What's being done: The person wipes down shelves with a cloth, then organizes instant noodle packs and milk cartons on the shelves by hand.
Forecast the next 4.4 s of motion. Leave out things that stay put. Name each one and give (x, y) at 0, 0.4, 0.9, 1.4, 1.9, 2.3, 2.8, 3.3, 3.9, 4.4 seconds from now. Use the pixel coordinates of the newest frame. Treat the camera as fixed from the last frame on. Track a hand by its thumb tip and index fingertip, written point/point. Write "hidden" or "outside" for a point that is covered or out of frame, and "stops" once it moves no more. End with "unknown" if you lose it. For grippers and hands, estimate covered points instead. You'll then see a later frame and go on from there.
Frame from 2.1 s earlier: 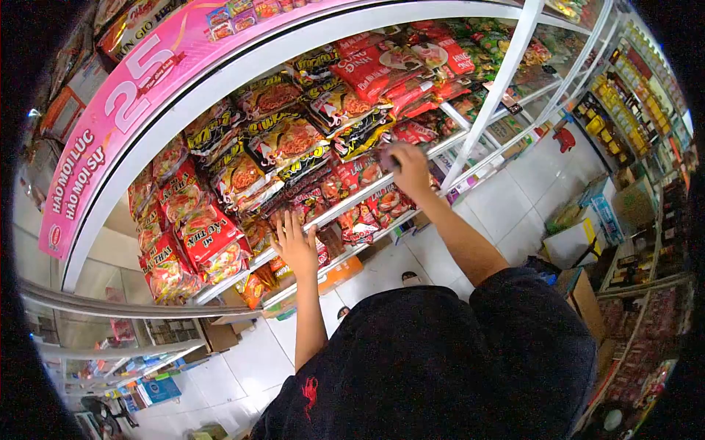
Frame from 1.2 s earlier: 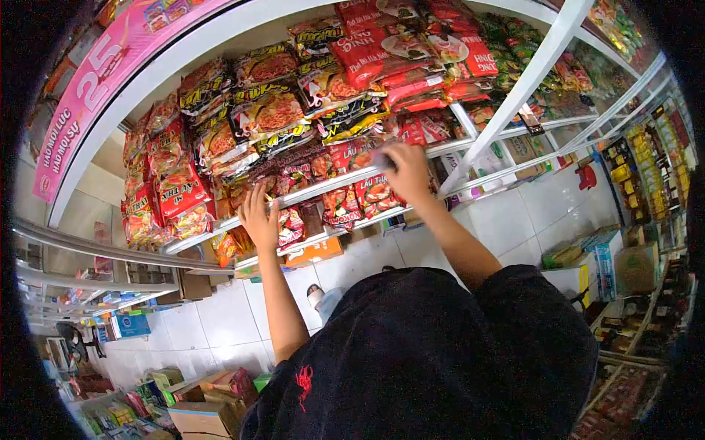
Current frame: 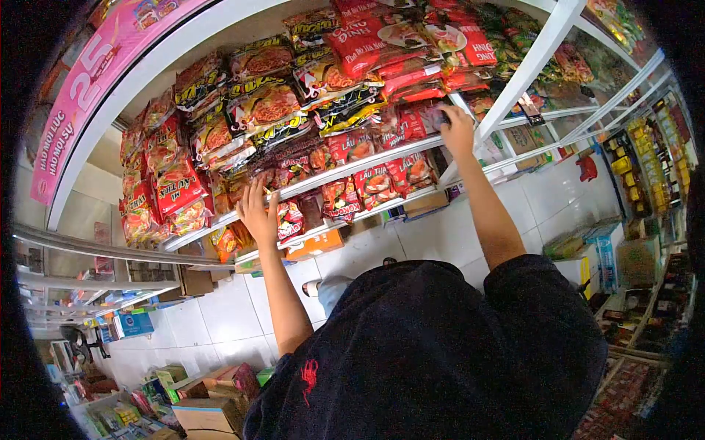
dark patterned cleaning cloth: (438, 118) (434, 115) (430, 122) (295, 179) (282, 193) (313, 170) (302, 182) (247, 214) (221, 236) (272, 179)
left hand: (276, 194)/(261, 179) (275, 193)/(260, 179) (284, 186)/(268, 173) (298, 182)/(280, 170) (286, 196)/(265, 185) (291, 181)/(300, 168) (291, 188)/(298, 177) (233, 219)/(237, 205) (209, 235)/(210, 225) (285, 228)/(257, 217)
right hand: (445, 123)/(440, 109) (434, 124)/(435, 107) (432, 130)/(432, 112) (492, 135)/(487, 136) (493, 98)/(501, 90) (488, 112)/(494, 106) (482, 113)/(494, 108) (446, 196)/(444, 192) (294, 218)/(291, 221) (286, 170)/(273, 175)

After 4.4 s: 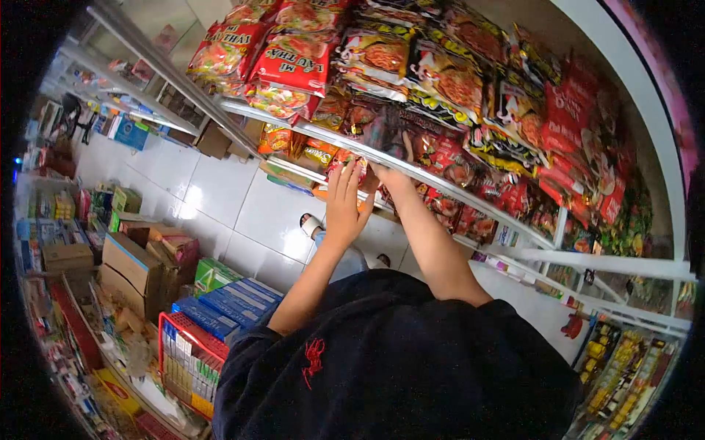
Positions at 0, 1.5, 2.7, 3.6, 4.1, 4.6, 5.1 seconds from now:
dark patterned cleaning cloth: (384, 133) (183, 176) hidden hidden hidden hidden outside
left hand: (371, 196)/(358, 165) (158, 209)/(160, 203) unknown
right hand: (404, 139)/(388, 131) (182, 153)/(176, 164) unknown

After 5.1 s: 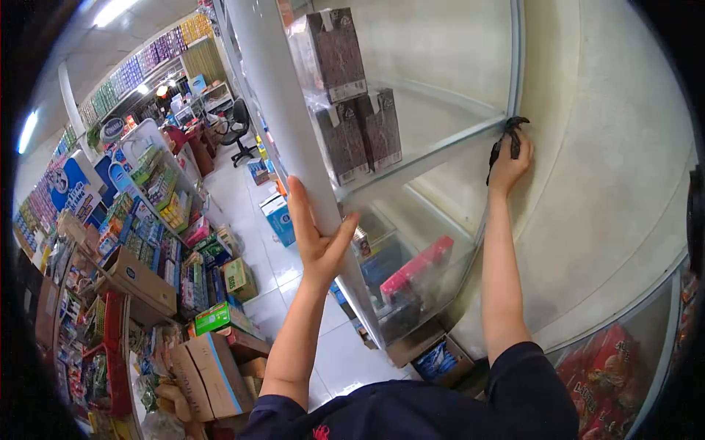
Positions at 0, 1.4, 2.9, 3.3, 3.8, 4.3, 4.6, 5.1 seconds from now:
dark patterned cleaning cloth: (508, 141) (378, 287) (321, 345) (207, 390) (176, 387) (182, 330) (189, 271) (177, 248)
left hand: (346, 216)/(282, 179) (350, 243)/(311, 225) (294, 343)/(278, 315) (213, 395)/(193, 382) (181, 394)/(172, 393) (182, 342)/(178, 340) (190, 278)/(186, 278) (157, 251)/(158, 253)
right hand: (505, 135)/(511, 129) (368, 298)/(375, 301) (307, 322)/(297, 331) (197, 375)/(198, 385) (176, 392)/(176, 385) (182, 333)/(184, 328) (186, 273)/(186, 269) (176, 251)/(170, 250)

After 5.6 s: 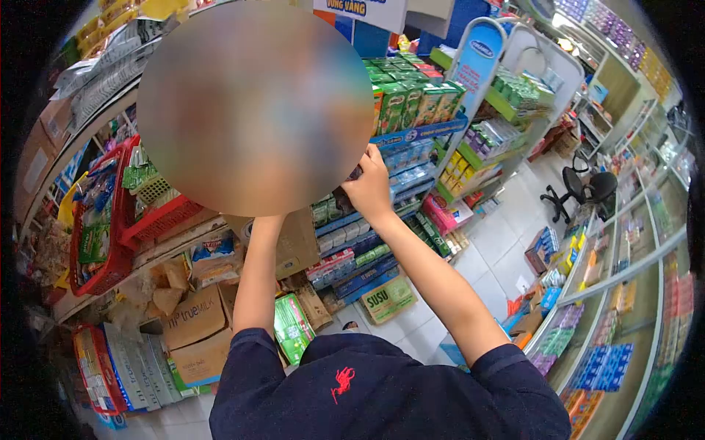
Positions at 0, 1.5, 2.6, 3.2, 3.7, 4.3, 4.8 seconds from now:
dark patterned cleaning cloth: (354, 174) (332, 170) (402, 154) (467, 123) (468, 125) (326, 147) (270, 126)
left hand: (300, 158)/(304, 148) (302, 170)/(309, 154) (318, 163)/(310, 152) (319, 165)/(315, 151) (322, 164)/(320, 150) (309, 158)/(312, 125) (259, 139)/(262, 129)
right hand: (338, 175)/(342, 150) (331, 175)/(322, 167) (406, 154)/(403, 142) (468, 115)/(474, 111) (471, 128)/(477, 116) (380, 211)/(363, 181) (299, 224)/(286, 190)

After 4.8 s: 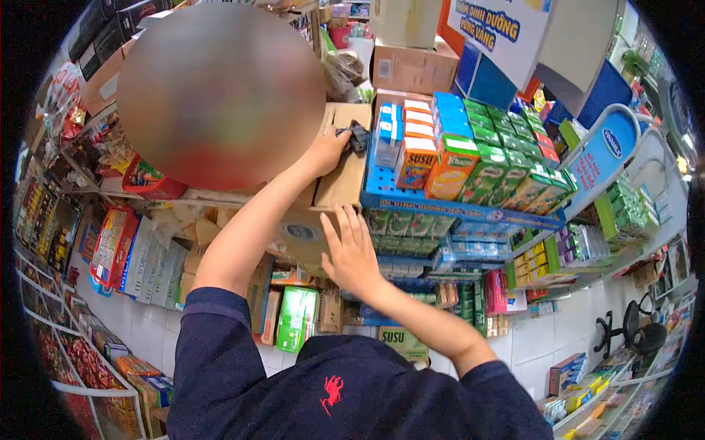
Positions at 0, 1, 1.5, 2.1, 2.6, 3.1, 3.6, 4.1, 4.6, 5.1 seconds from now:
dark patterned cleaning cloth: (355, 136) (328, 163) (312, 180) (291, 219) (325, 265) (327, 263) (339, 251) (343, 295) (404, 324) (484, 255)
left hand: (337, 145)/(345, 136) (329, 116)/(334, 112) (308, 196)/(299, 181) (308, 242)/(297, 230) (323, 277)/(329, 275) (325, 274)/(332, 270) (344, 264)/(352, 261) (347, 309)/(350, 294) (404, 303)/(411, 303) (464, 275)/(468, 258)
right hand: (327, 254)/(327, 217) (342, 238)/(331, 205) (346, 232)/(326, 211) (333, 229)/(324, 210) (330, 231)/(330, 210) (327, 237)/(334, 207) (341, 226)/(350, 192) (334, 235)/(341, 206) (399, 331)/(418, 305) (483, 264)/(494, 247)

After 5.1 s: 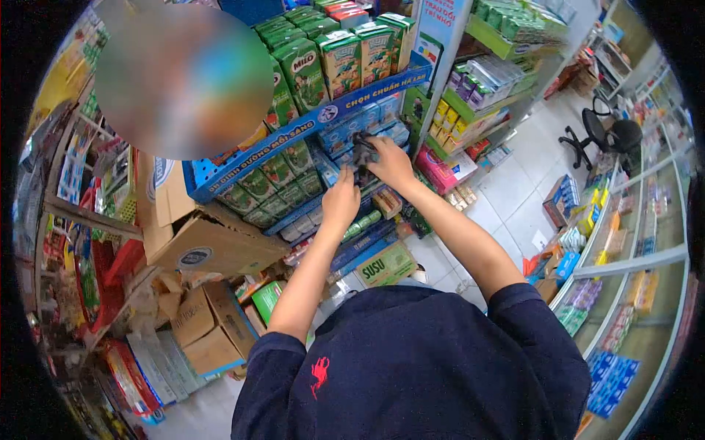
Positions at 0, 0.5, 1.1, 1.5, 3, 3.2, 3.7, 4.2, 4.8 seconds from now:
dark patterned cleaning cloth: (365, 154) (381, 132) (358, 152) (380, 146) (399, 158) (413, 152) (454, 135) (454, 152) (486, 161)
left hand: (358, 185)/(351, 167) (350, 180)/(345, 173) (349, 179)/(349, 178) (347, 175)/(344, 175) (344, 184)/(339, 173) (345, 182)/(341, 180) (360, 173)/(347, 176) (459, 148)/(431, 137) (474, 170)/(471, 167)
right hand: (371, 163)/(370, 139) (384, 145)/(377, 131) (373, 165)/(364, 151) (384, 155)/(378, 145) (392, 159)/(403, 157) (340, 188)/(347, 189) (464, 125)/(459, 126) (464, 146)/(454, 137) (495, 173)/(498, 147)

